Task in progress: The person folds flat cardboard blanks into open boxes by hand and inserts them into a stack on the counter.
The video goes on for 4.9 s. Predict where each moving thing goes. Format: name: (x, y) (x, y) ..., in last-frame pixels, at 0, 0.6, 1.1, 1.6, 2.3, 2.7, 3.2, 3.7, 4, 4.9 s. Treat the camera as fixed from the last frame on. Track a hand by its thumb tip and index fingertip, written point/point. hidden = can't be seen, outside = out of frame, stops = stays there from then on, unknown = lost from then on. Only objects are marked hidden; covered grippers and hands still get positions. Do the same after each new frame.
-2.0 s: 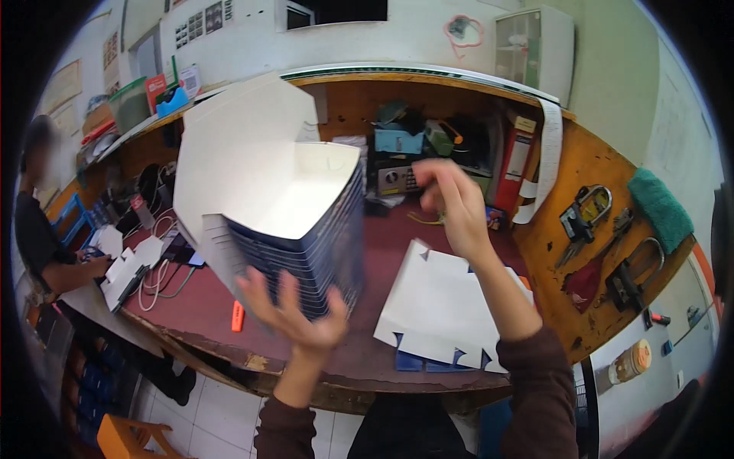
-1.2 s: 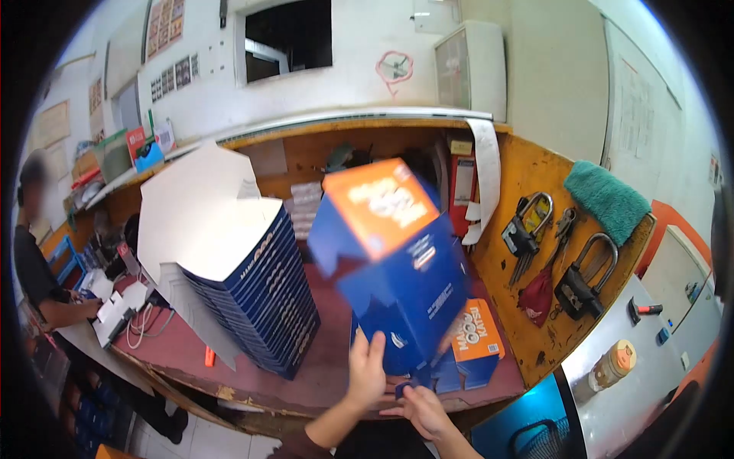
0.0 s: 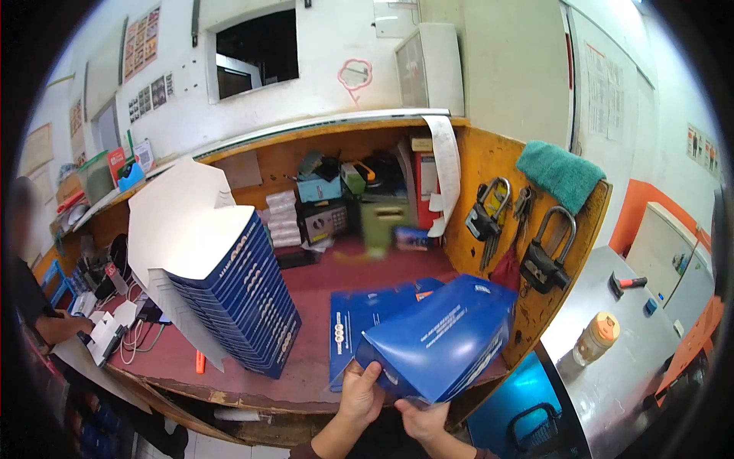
stack of nested blue and orange cardboard boxes: (224, 279) (224, 279) (224, 279) (224, 279) (224, 279) (224, 279) (224, 279) (224, 279) (224, 279) (251, 290)
blue and orange cardboard box blank: (436, 341) (383, 374) (410, 363) (378, 323) (388, 321) (403, 341) (212, 249) (157, 259) (152, 250) (184, 239)
left hand: (375, 363)/(379, 341) (309, 374)/(327, 347) (349, 368)/(375, 353) (356, 351)/(350, 337) (367, 357)/(368, 353) (372, 388)/(346, 362) (244, 325)/(225, 296) (188, 286)/(187, 280) (186, 284)/(186, 278) (183, 279)/(169, 262)
right hand: (409, 391)/(426, 369) (450, 383)/(440, 373) (421, 363)/(440, 333) (446, 352)/(440, 333) (401, 348)/(427, 324) (380, 346)/(383, 327) (265, 316)/(270, 302) (188, 255)/(199, 243) (196, 267)/(206, 248) (193, 190)/(214, 201)

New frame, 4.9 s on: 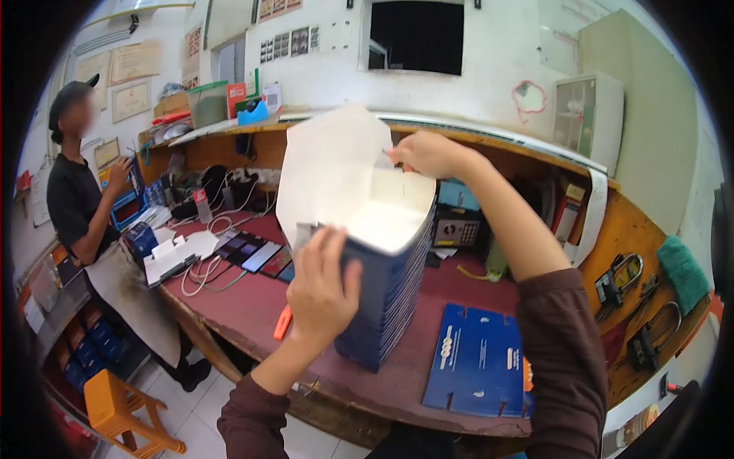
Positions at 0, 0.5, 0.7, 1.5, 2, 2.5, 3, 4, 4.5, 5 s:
stack of nested blue and orange cardboard boxes: (373, 275) (371, 284) (375, 283) (455, 291) (517, 326) (518, 327) (516, 329) (515, 323) (514, 321) (514, 316)
left hand: (355, 258)/(344, 232) (395, 266)/(350, 254) (401, 275)/(360, 254) (333, 325)/(324, 305) (387, 351)/(383, 330) (400, 359)/(393, 342) (413, 362)/(410, 346) (443, 362)/(443, 349) (459, 359)/(465, 348) (481, 361)/(486, 353)
right hand: (381, 155)/(394, 177) (385, 171)/(403, 185) (413, 144)/(410, 163) (507, 263)/(497, 243) unknown

